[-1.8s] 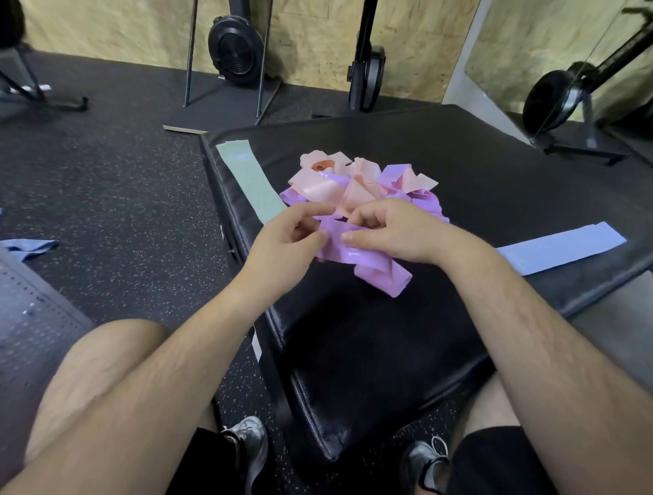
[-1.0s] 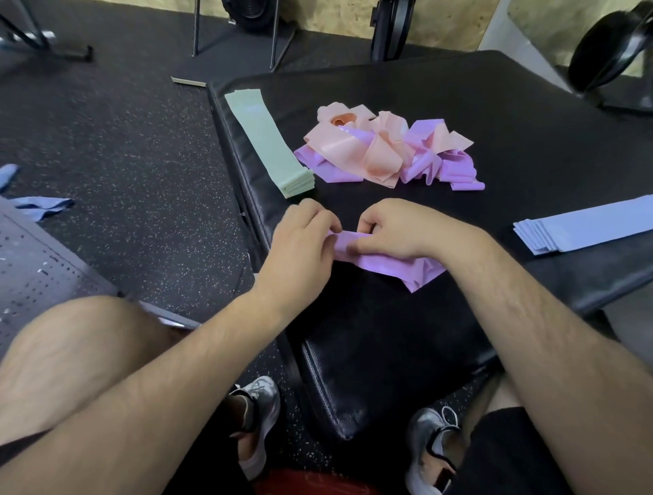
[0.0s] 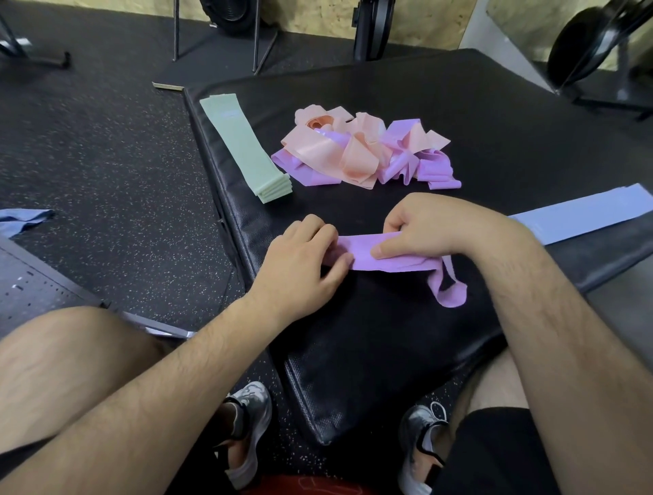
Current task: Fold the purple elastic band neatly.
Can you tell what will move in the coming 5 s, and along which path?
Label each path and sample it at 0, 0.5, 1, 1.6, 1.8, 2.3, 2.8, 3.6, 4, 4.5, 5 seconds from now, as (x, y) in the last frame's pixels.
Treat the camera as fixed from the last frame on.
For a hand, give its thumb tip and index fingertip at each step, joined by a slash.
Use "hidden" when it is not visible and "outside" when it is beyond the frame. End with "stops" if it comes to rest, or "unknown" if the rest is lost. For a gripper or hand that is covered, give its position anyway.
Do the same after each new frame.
purple elastic band: (396, 260) (389, 261) (406, 265) (407, 263) (408, 264) (420, 266) (382, 261) (377, 259) (402, 264) stops
purple elastic band: (399, 151) (399, 151) (399, 151) (399, 151) (399, 151) (399, 151) (399, 151) (399, 151) (399, 151) (400, 150) (416, 168)
left hand: (348, 255)/(329, 254) (349, 259)/(333, 251) (389, 263)/(387, 263) (386, 263)/(389, 260) (387, 263)/(390, 260) (412, 267)/(395, 263) (464, 281)/(457, 274) (473, 263)/(467, 254) (427, 199)/(424, 193) (401, 190)/(391, 184) (399, 180)/(402, 175)
right hand: (375, 251)/(399, 254) (401, 263)/(412, 256) (415, 269)/(410, 268) (437, 259)/(438, 251) (453, 257)/(462, 247) (475, 260)/(500, 275) (471, 263)/(486, 255) (487, 255)/(481, 258) (445, 197)/(431, 195) (408, 179)/(403, 182) (431, 183)/(439, 181)

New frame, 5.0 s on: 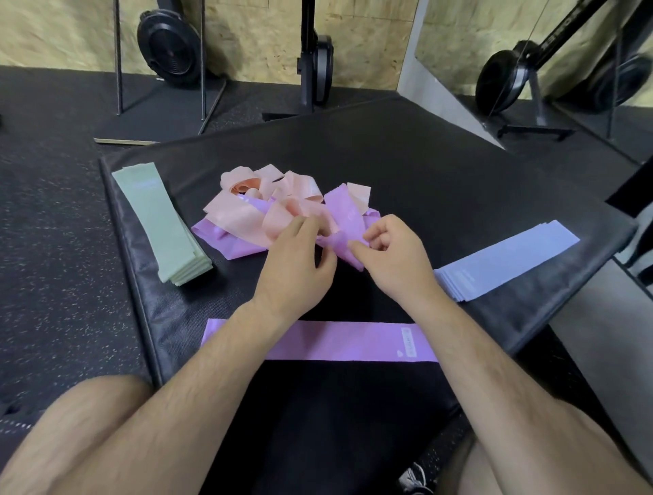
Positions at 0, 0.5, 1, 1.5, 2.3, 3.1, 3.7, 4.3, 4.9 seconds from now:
purple elastic band: (345, 227) (349, 234) (334, 226) (371, 160) (354, 270) (303, 301) (310, 324) (313, 371) (320, 356)
left hand: (322, 248)/(324, 242) (330, 260)/(334, 252) (320, 202)/(328, 199) (360, 4)/(374, 4) outside (235, 88)/(245, 38) (286, 231)/(293, 207) (251, 289)/(269, 285) (223, 303)/(223, 294)
right hand: (356, 246)/(364, 243) (362, 256)/(368, 267) (347, 211)/(330, 202) (382, 32)/(386, 45) outside (337, 49)/(305, 109) (317, 230)/(306, 230) (269, 335)/(288, 347) (240, 321)/(260, 323)

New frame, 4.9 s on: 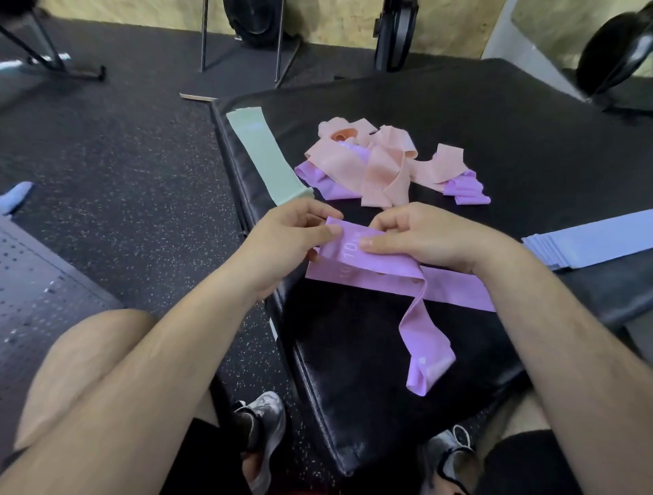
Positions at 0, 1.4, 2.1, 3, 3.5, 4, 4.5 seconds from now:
purple elastic band: (413, 296) (396, 299) (412, 311) (438, 288) (432, 292) (473, 299) (487, 294)
left hand: (338, 231)/(340, 222) (333, 250)/(321, 237) (345, 267)/(349, 266) (350, 267)/(351, 266) (372, 275)/(366, 275) (423, 289)/(411, 283) (428, 287)/(409, 282)
right hand: (357, 246)/(368, 254) (350, 259)/(365, 260) (360, 263)/(371, 262) (401, 267)/(416, 273) (405, 274)/(427, 277) (426, 278)/(435, 279) (465, 283)/(485, 287)

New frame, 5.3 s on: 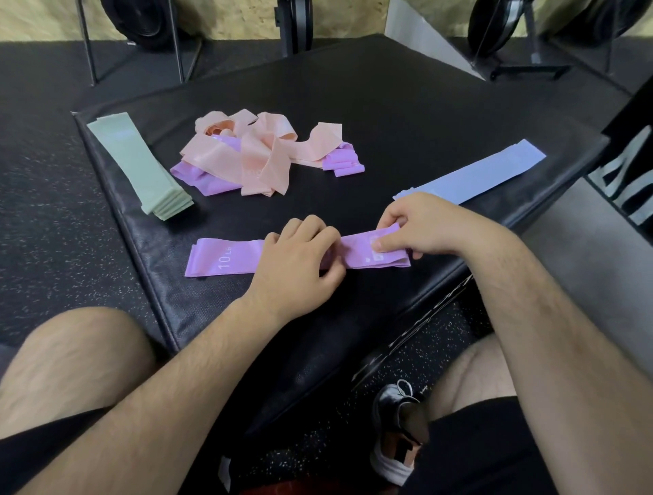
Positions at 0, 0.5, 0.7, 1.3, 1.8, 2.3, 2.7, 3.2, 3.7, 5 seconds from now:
purple elastic band: (342, 251) (291, 255) (293, 255) stops
purple elastic band: (343, 160) (343, 160) (343, 160) (343, 160) (343, 160) (354, 147) (340, 136) (361, 12) (347, 85) (335, 151)
left hand: (335, 258)/(333, 250) (374, 256)/(371, 254) (373, 256)/(372, 254) (366, 220)/(366, 215) (348, 174)/(342, 169) (342, 145)/(341, 157) (339, 104)/(349, 103) outside outside outside
right hand: (377, 246)/(382, 241) (384, 250)/(390, 243) (397, 248)/(397, 235) (378, 209)/(379, 214) (367, 175)/(361, 176) (362, 158)/(357, 135) (360, 109)/(353, 115) outside outside outside

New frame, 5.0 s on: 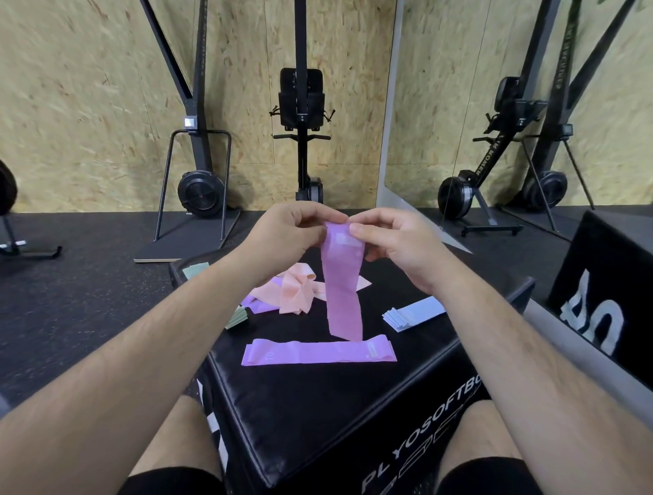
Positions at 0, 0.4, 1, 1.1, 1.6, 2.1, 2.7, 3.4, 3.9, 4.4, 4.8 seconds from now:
purple elastic band: (343, 281) (338, 295) (362, 325) (369, 333) (333, 349) (326, 348) (321, 354) (324, 360) (328, 353) (322, 349) (317, 351)
left hand: (323, 232)/(341, 222) (342, 220)/(340, 215) (331, 247)/(333, 245) (323, 260)/(326, 261) (278, 319)/(279, 314) (256, 330)/(259, 325) (251, 339)/(255, 336) (271, 346)/(276, 347) (273, 348)/(276, 349) (295, 350)/(287, 345) (295, 350)/(287, 346)
right hand: (352, 227)/(348, 227) (344, 219)/(344, 218) (333, 261)/(337, 274) (327, 275)/(334, 288) (290, 327)/(298, 333) (282, 339)/(291, 341) (281, 343)/(289, 345) (280, 344)/(291, 343) (290, 345)/(301, 346) (304, 341)/(312, 344) (315, 347)/(327, 345)

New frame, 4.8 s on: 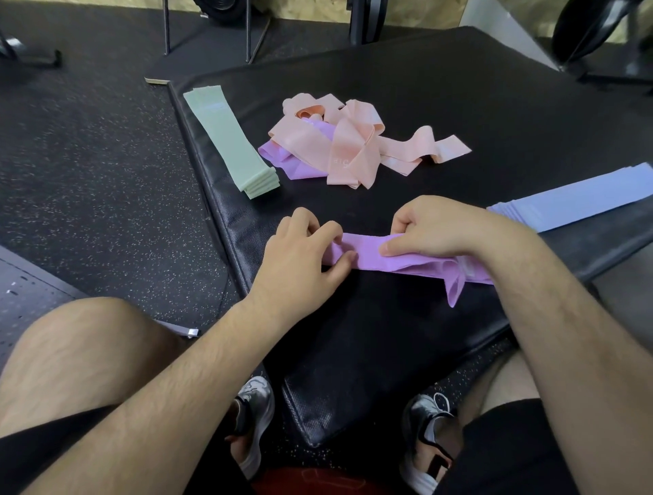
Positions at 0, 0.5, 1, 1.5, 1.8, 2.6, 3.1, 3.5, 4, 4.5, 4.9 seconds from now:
purple elastic band: (383, 257) (402, 261) (404, 255) (405, 255) (359, 251) (385, 256) (382, 257) (364, 247) stops
purple elastic band: (292, 163) (292, 163) (292, 163) (292, 163) (292, 163) (292, 163) (292, 163) (292, 163) (292, 163) (316, 158) (324, 135)
left hand: (351, 252)/(337, 242) (383, 262)/(378, 263) (398, 259)/(383, 257) (399, 260)/(382, 257) (429, 264)/(425, 259) (439, 277)/(455, 268) (449, 266)/(454, 265) (442, 240)/(443, 228) (351, 163)/(350, 153) (292, 175)/(292, 174) (297, 158)/(302, 143)
right hand: (381, 250)/(399, 249) (387, 246)/(396, 249) (406, 249)/(421, 253) (428, 248)/(443, 250) (429, 244)/(442, 248) (487, 260)/(481, 246) (505, 265)/(479, 270) (477, 221)/(452, 219) (378, 166)/(355, 141) (310, 164)/(313, 176) (336, 121)/(333, 131)

